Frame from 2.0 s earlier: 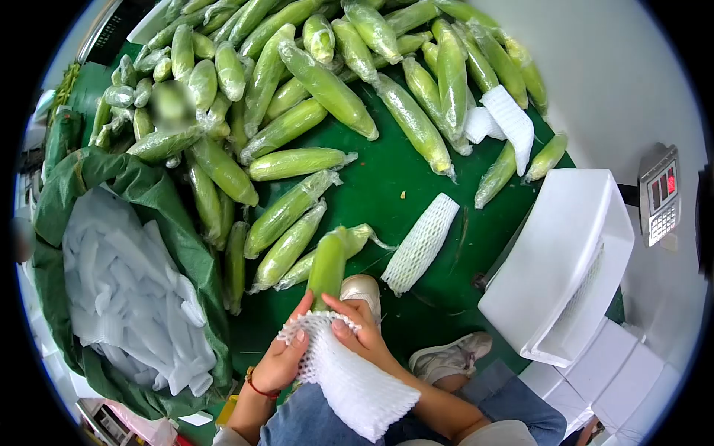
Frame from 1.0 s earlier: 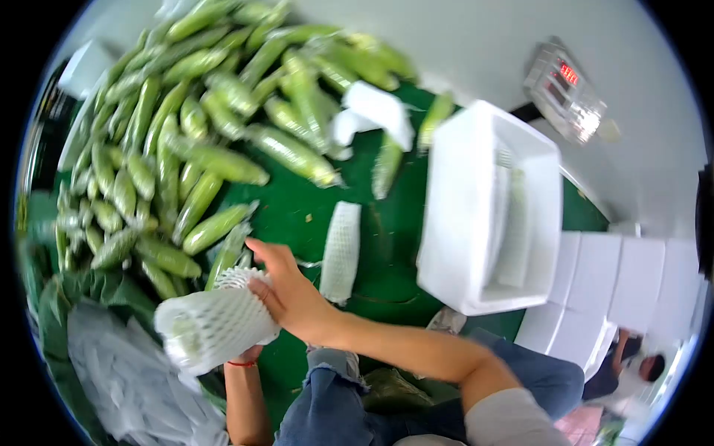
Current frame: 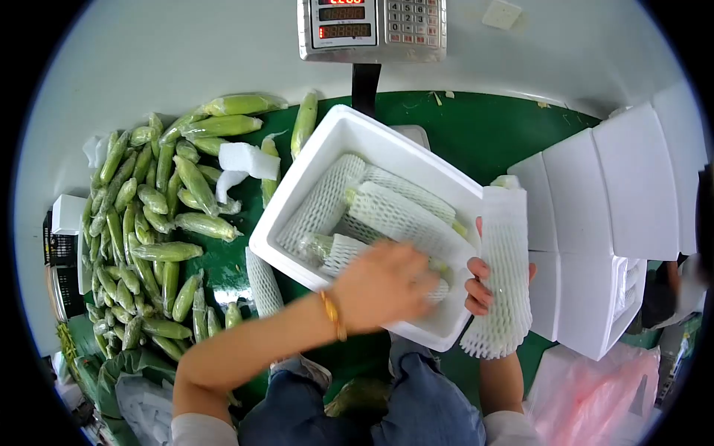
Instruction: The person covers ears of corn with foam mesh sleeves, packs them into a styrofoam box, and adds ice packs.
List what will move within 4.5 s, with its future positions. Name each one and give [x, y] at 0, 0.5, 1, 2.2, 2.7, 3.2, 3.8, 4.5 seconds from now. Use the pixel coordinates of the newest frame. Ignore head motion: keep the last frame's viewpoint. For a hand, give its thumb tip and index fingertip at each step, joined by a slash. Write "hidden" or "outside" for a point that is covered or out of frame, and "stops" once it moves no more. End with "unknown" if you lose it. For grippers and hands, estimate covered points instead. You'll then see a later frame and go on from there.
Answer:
ear of corn in plastic wrap: [502, 262] [437, 198] [410, 205] [412, 204] [253, 301] [224, 286] stops
white foam mesh sleeve: [502, 271] [438, 202] [410, 205] [412, 204] [255, 305] [224, 286] stops
ear of corn in foam mesh: [263, 284] [263, 284] [263, 284] [263, 284] [263, 284] [263, 284] [244, 288] [225, 286]
left hand: [425, 304]/[428, 275] [422, 282]/[432, 240] [231, 290]/[228, 275] [278, 356]/[276, 347] [233, 343]/[217, 331] [201, 351]/[197, 347] [199, 345]/[195, 340] [145, 372]/[131, 369]
right hand: [534, 259]/[482, 227] [451, 236]/[456, 175] [537, 278]/[541, 249] [392, 203]/[375, 156] [228, 329]/[220, 262] [218, 306]/[210, 287] [250, 303]/[245, 270] [212, 315]/[213, 311]

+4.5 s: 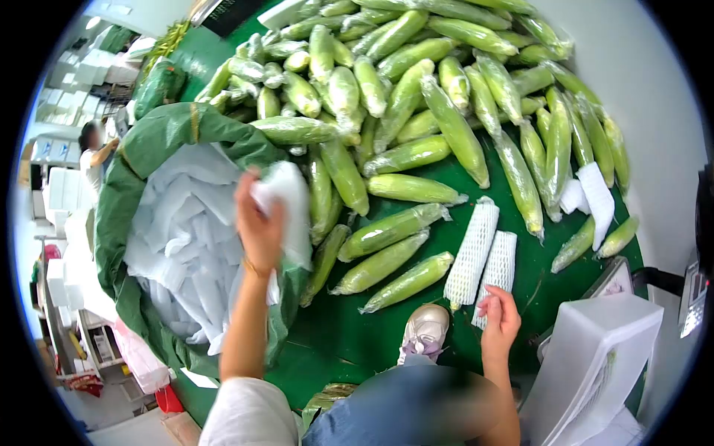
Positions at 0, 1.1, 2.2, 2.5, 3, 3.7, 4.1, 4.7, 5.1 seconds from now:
ear of corn in plastic wrap: [392, 230] [403, 224] [410, 275] [538, 394] [608, 365] [601, 373] [606, 374] hidden hidden
white foam mesh sleeve: [284, 212] [350, 254] [407, 263] [530, 380] [606, 362] [601, 373] [606, 374] hidden hidden
left hand: [278, 207]/[259, 181] [365, 251]/[363, 223] [420, 216]/[439, 218] [563, 361]/[587, 317] [586, 419]/[606, 404] [564, 325]/[567, 313] [590, 338]/[591, 319] outside outside
right hand: [493, 299]/[486, 286] [380, 260]/[381, 236] [457, 224]/[463, 207] [579, 400]/[554, 366] [609, 399]/[635, 378] outside outside/[562, 437] outside outside/[485, 435]

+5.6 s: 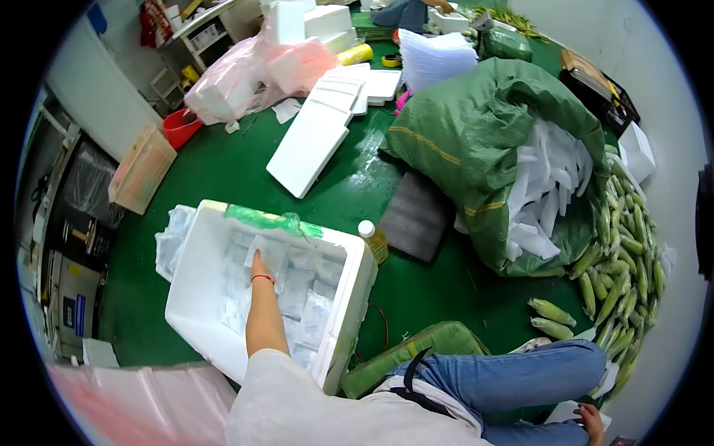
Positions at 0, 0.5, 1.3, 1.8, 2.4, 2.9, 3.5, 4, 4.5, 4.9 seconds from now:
white styrofoam box: [563, 445] [563, 445] [563, 445] [563, 445] [563, 445] [563, 445] outside outside hidden hidden
white ice pack: [268, 254] [265, 261] outside outside [595, 438] [593, 439] [592, 443] outside hidden hidden
left hand: [256, 249]/[266, 256] [258, 262]/[260, 261] outside [605, 436]/[610, 443] [576, 434]/[588, 433] [593, 384]/[594, 383] [595, 402]/[594, 400] [608, 418]/[600, 423] unknown
right hand: [583, 408]/[580, 406] [586, 403]/[583, 402] outside/[583, 429] outside [591, 436]/[596, 439] outside outside outside unknown

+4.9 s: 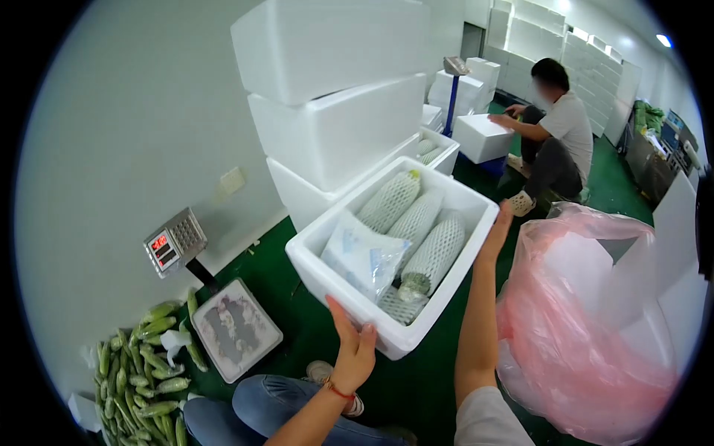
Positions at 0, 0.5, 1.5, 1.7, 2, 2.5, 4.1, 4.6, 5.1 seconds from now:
ear of corn in plastic wrap: [389, 202] [421, 163] hidden hidden hidden hidden hidden [412, 166] [412, 166]
white foam mesh sleeve: [389, 202] [421, 163] hidden hidden hidden hidden hidden [412, 166] [412, 166]
white styrofoam box: [393, 254] [425, 210] [411, 221] stops
white ice pack: [363, 256] [412, 197] hidden hidden hidden hidden [396, 198] stops
left hand: [370, 325]/[331, 296] [421, 259]/[383, 235] unknown
right hand: [507, 213]/[504, 204] [478, 227]/[487, 215] outside unknown

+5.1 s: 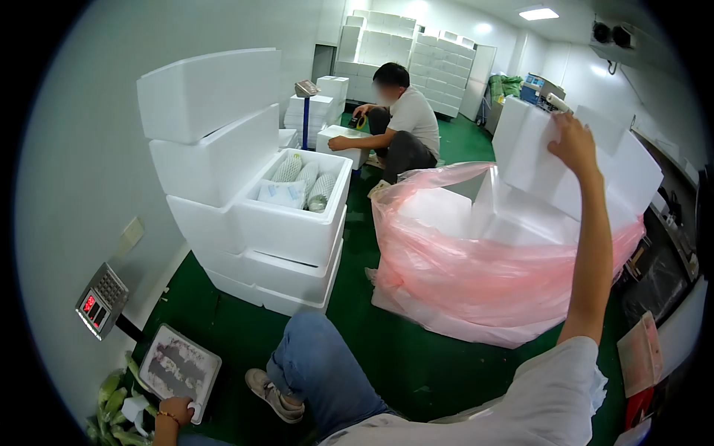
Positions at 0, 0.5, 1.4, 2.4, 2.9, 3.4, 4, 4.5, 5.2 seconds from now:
white styrofoam box: [547, 156] outside [172, 371] [166, 369] stops
left hand: [192, 412]/[190, 403] [150, 378]/[133, 357] [121, 393]/[128, 387] outside outside outside unknown

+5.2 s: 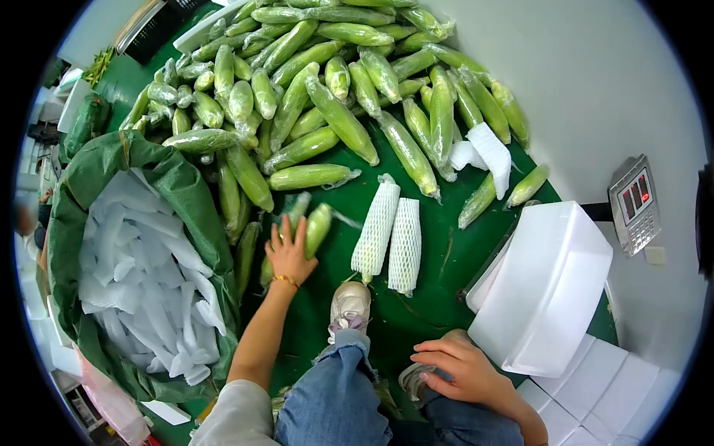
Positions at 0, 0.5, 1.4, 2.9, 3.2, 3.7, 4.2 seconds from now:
ear of corn in plastic wrap: [376, 229] [376, 229] [376, 229] [374, 207] [584, 312] [542, 286] [552, 325]
white foam mesh sleeve: [376, 229] [376, 229] [376, 229] [374, 207] [584, 312] [542, 286] [552, 325]
ear of corn in foam mesh: [404, 245] [406, 242] [418, 263] hidden [564, 290] hidden hidden
white styrofoam box: [543, 288] [543, 288] [543, 288] [543, 288] [543, 288] [549, 304] [533, 304]
left hand: [312, 259]/[302, 219] [394, 266]/[388, 233] [426, 297]/[408, 249] [368, 229]/[357, 199] [523, 363]/[557, 305] [511, 329]/[528, 309] [435, 309]/[453, 282]
right hand: [425, 376]/[419, 358] [402, 253]/[417, 242] [443, 296]/[471, 256] [592, 293]/[590, 281] [608, 321]/[591, 282] [557, 259]/[553, 250] [553, 335]/[552, 307]

